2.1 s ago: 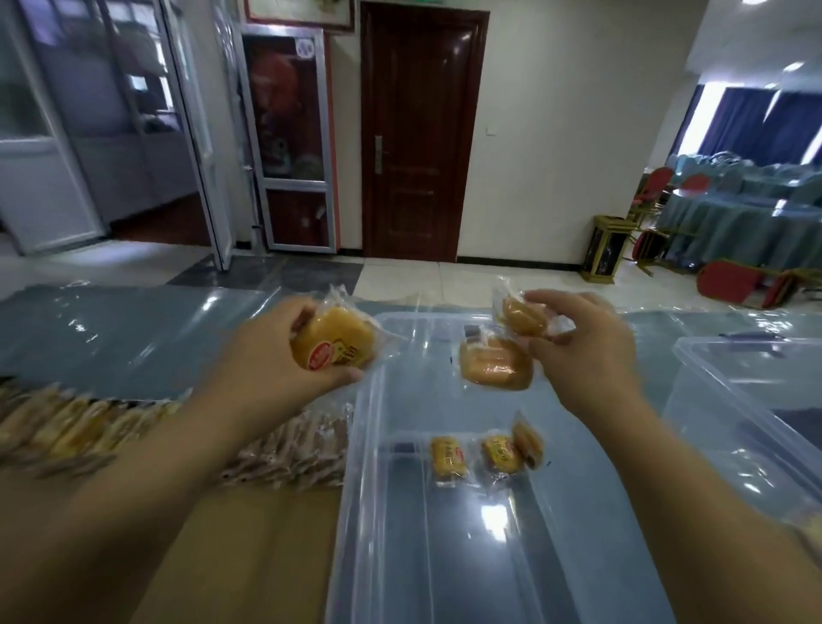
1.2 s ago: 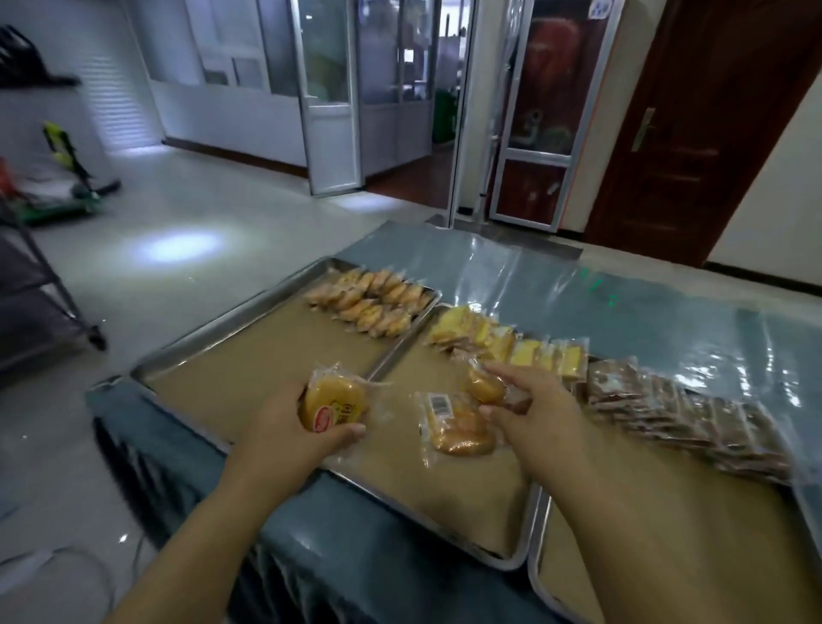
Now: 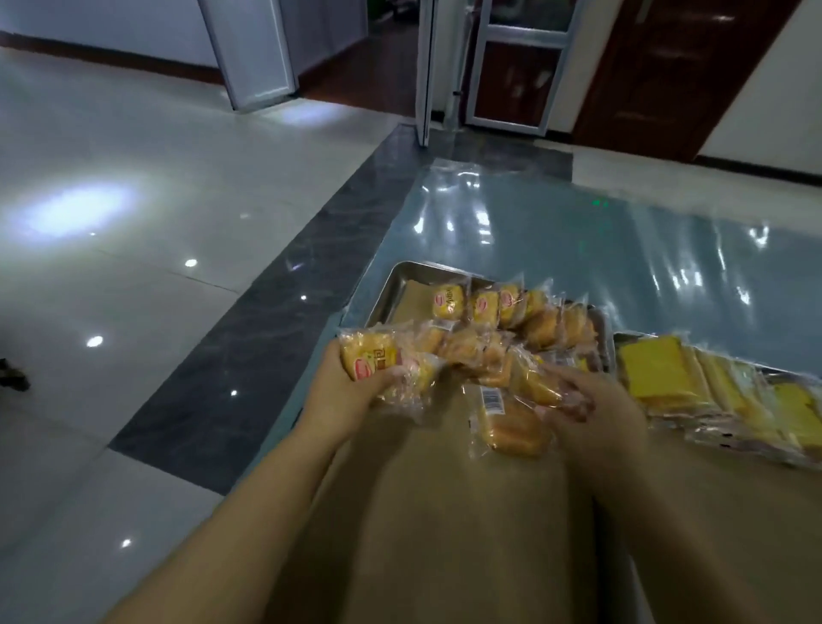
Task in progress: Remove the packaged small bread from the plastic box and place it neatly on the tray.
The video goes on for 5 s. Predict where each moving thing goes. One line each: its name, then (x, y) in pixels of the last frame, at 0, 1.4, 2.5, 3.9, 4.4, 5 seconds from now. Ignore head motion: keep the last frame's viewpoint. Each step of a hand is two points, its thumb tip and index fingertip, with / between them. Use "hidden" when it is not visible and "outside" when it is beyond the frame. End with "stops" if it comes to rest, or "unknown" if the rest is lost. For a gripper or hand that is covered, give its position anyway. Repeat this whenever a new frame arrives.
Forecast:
packaged small bread: (370, 356) (426, 326) stops
packaged small bread: (545, 383) (438, 257) hidden hidden hidden hidden
packaged small bread: (511, 426) (436, 285) hidden hidden hidden hidden
left hand: (405, 369)/(368, 338) (416, 287)/(419, 272) (438, 289)/(436, 275) unknown
right hand: (536, 409)/(536, 366) (439, 260)/(440, 250) (491, 281)/(501, 271) unknown

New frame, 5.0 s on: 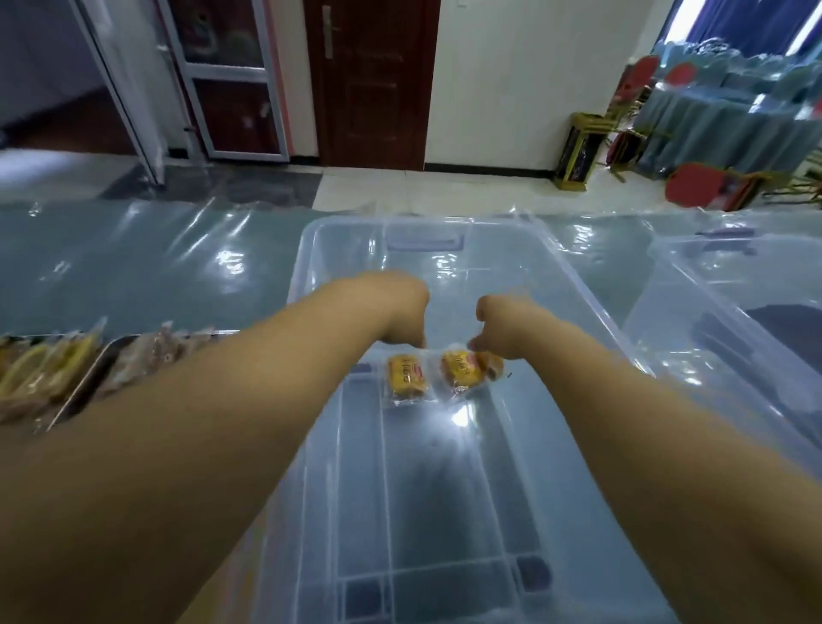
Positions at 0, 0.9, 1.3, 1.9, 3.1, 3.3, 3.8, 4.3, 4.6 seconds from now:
packaged small bread: (406, 376) (411, 342) (414, 321) outside outside outside outside outside outside
packaged small bread: (461, 368) (471, 359) (478, 354) outside outside outside outside stops
packaged small bread: (489, 364) (471, 338) (461, 323) outside outside outside outside outside outside
left hand: (423, 339)/(409, 320) (413, 396)/(417, 375) (428, 323)/(410, 291) outside outside outside outside outside outside
right hand: (470, 343)/(483, 319) (461, 382)/(455, 360) (456, 321)/(466, 313) outside outside outside outside outside outside

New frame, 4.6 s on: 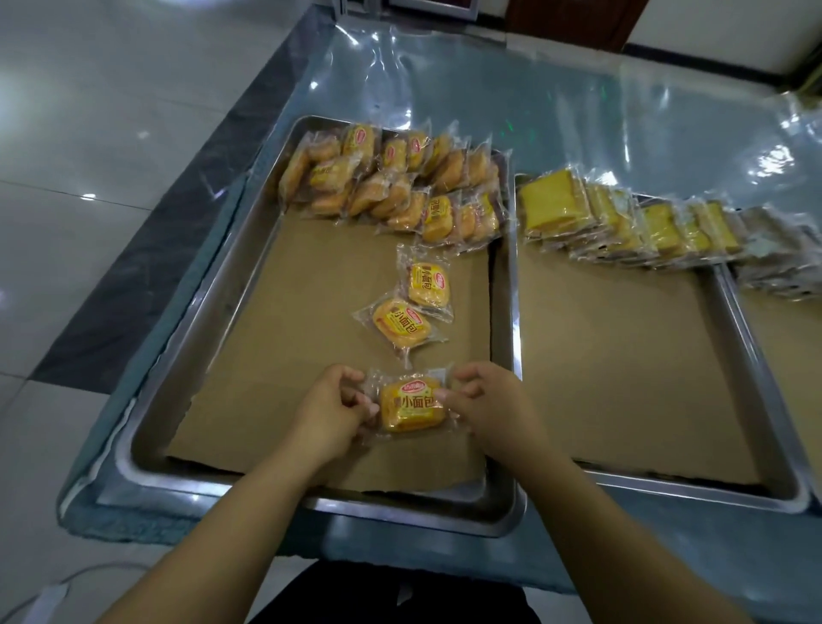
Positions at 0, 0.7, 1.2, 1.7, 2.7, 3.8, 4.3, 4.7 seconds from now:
packaged small bread: (411, 403) (425, 435) (426, 441) (437, 442) stops
packaged small bread: (401, 322) (401, 322) (400, 324) (355, 370) (345, 408) stops
packaged small bread: (429, 284) (429, 284) (429, 284) (429, 284) (390, 273) (295, 324) (268, 345) (265, 400)
packaged small bread: (467, 220) (467, 220) (467, 220) (467, 220) (467, 220) (431, 320) (428, 312) (431, 345)
left hand: (371, 406)/(364, 380) (384, 418)/(390, 404) (405, 349)/(414, 334) (367, 408)/(370, 362) (407, 297)/(404, 281) (311, 336)/(301, 315) (283, 360)/(284, 339) (297, 400)/(280, 380)
right hand: (434, 393)/(444, 381) (467, 436)/(478, 440) (426, 435)/(422, 392) (429, 412)/(432, 377) (462, 274)/(471, 255) (444, 361)/(430, 353) (426, 343)/(423, 320) (416, 343)/(435, 318)

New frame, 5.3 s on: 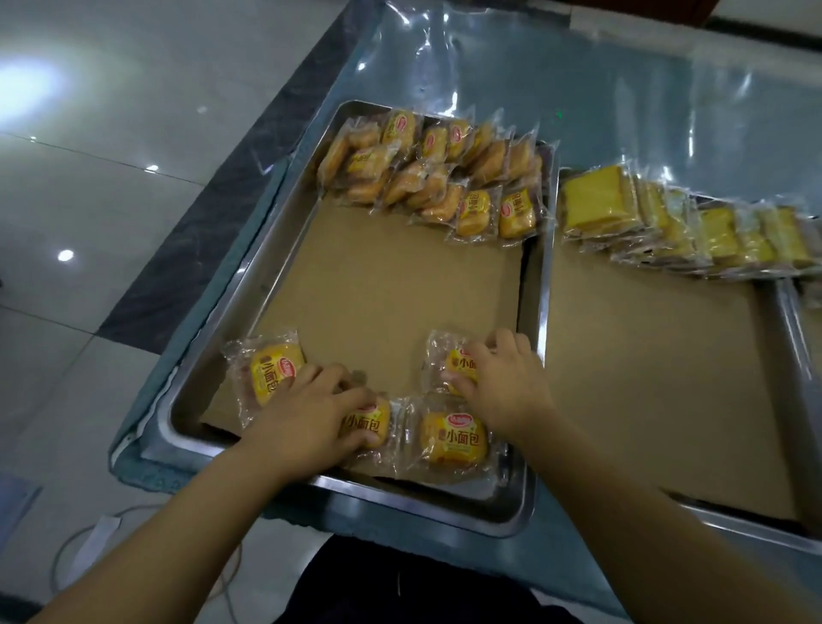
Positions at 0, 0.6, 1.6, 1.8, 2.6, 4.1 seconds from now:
packaged small bread: (453, 437) (448, 458) (459, 460) stops
packaged small bread: (275, 369) (267, 396) stops
packaged small bread: (462, 364) (463, 371) (464, 368) (462, 390) (470, 393) (470, 393)
packaged small bread: (518, 214) (518, 214) (518, 214) (518, 214) (518, 214) (461, 278)
packaged small bread: (474, 214) (474, 214) (474, 214) (474, 214) (476, 202) (362, 293)
left hand: (377, 430)/(377, 392) (297, 403)/(301, 373) (361, 415)/(382, 378) (365, 432)/(382, 404) (474, 231)/(482, 204) (375, 300)/(379, 280)
right hand: (444, 368)/(465, 342) (426, 451)/(434, 420) (450, 390)/(451, 355) (440, 395)/(450, 377) (538, 212)/(541, 179) (432, 299)/(458, 268)

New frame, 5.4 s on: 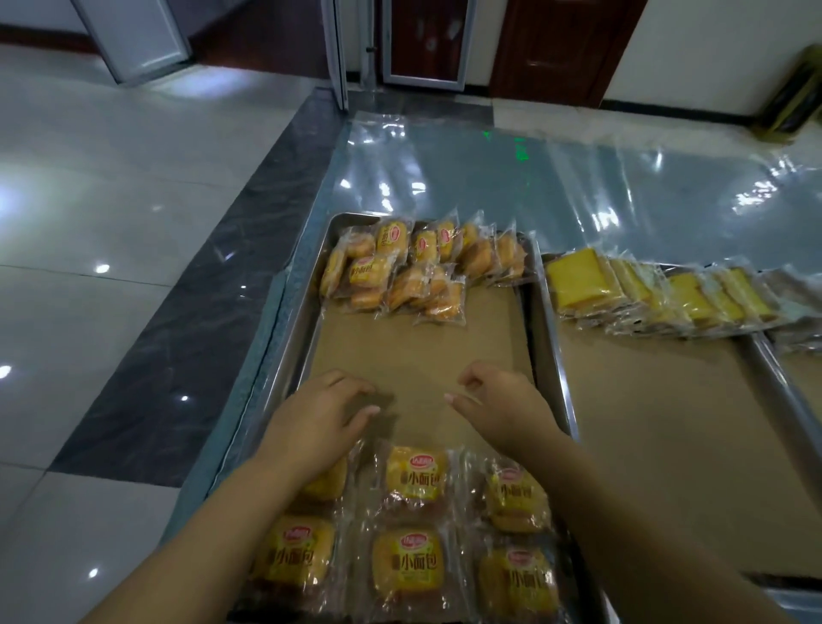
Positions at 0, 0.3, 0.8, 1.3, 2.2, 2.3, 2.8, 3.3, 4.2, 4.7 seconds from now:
packaged small bread: (370, 272) (370, 272) (370, 272) (370, 272) (370, 272) (370, 272) (370, 272) (370, 272) (379, 274) (413, 324)
packaged small bread: (406, 287) (406, 287) (414, 281) (412, 354) (407, 360) (400, 358) (345, 374) (336, 386) (335, 374) (335, 374)
packaged small bread: (444, 300) (444, 300) (450, 304) (504, 316) (472, 379) (468, 379) (440, 379) (404, 402) stops
packaged small bread: (432, 286) (432, 286) (432, 286) (432, 286) (432, 286) (432, 286) (432, 286) (432, 286) (495, 274) (481, 312)
left hand: (377, 406)/(377, 384) (418, 323)/(417, 298) (418, 283)/(417, 273) (391, 341)/(394, 316) (415, 380)/(413, 356) (410, 378)/(406, 354) (356, 401)/(350, 378) (353, 398)/(344, 372) (381, 299)/(387, 288) (421, 354)/(423, 342)
right hand: (445, 392)/(458, 380) (465, 328)/(478, 320) (454, 315)/(459, 311) (510, 330)/(511, 318) (461, 381)/(463, 364) (461, 392)/(454, 386) (438, 393)/(432, 371) (409, 393)/(403, 365) (494, 291)/(496, 279) (495, 344)/(496, 318)

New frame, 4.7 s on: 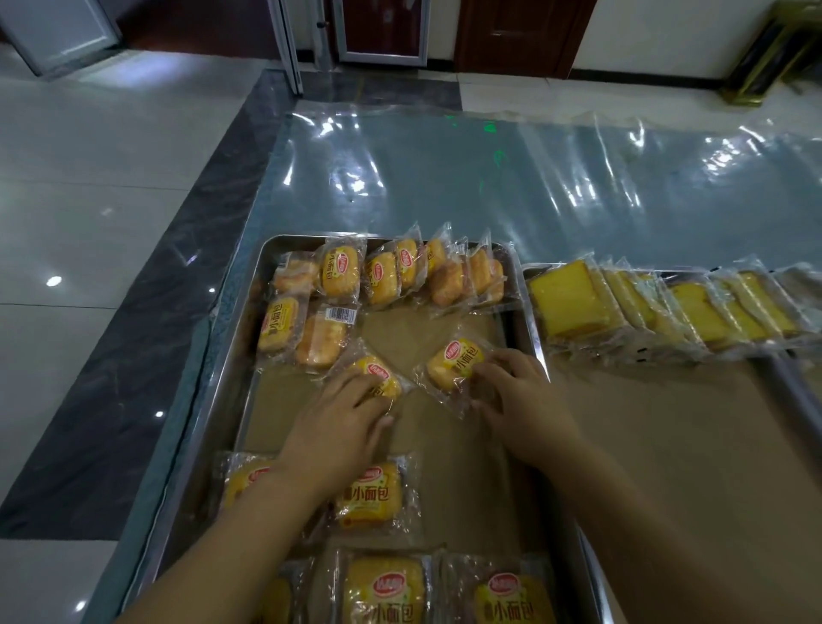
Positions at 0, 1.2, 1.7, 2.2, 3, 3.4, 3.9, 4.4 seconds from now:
packaged small bread: (372, 378) (389, 380) (445, 411) (483, 409) (487, 417) (486, 427) hidden hidden
packaged small bread: (279, 323) (279, 323) (279, 323) (278, 317) (408, 400) (402, 417) stops
packaged small bread: (455, 364) (481, 491) (492, 510) stops
packaged small bread: (324, 338) (324, 338) (324, 338) (324, 338) (324, 338) (324, 338) (330, 341) (297, 322)
left hand: (383, 425)/(384, 406) (389, 404)/(410, 381) (397, 401)/(418, 381) (283, 344)/(281, 329) (405, 414)/(413, 381) (384, 439)/(400, 409) (331, 375)/(339, 330) (271, 309)/(282, 294)
right hand: (474, 400)/(474, 365) (474, 523)/(453, 464) (438, 430)/(435, 389) (468, 430)/(469, 403) (470, 439)/(470, 399) (461, 435)/(466, 398) (384, 337)/(397, 316) (349, 280)/(356, 280)

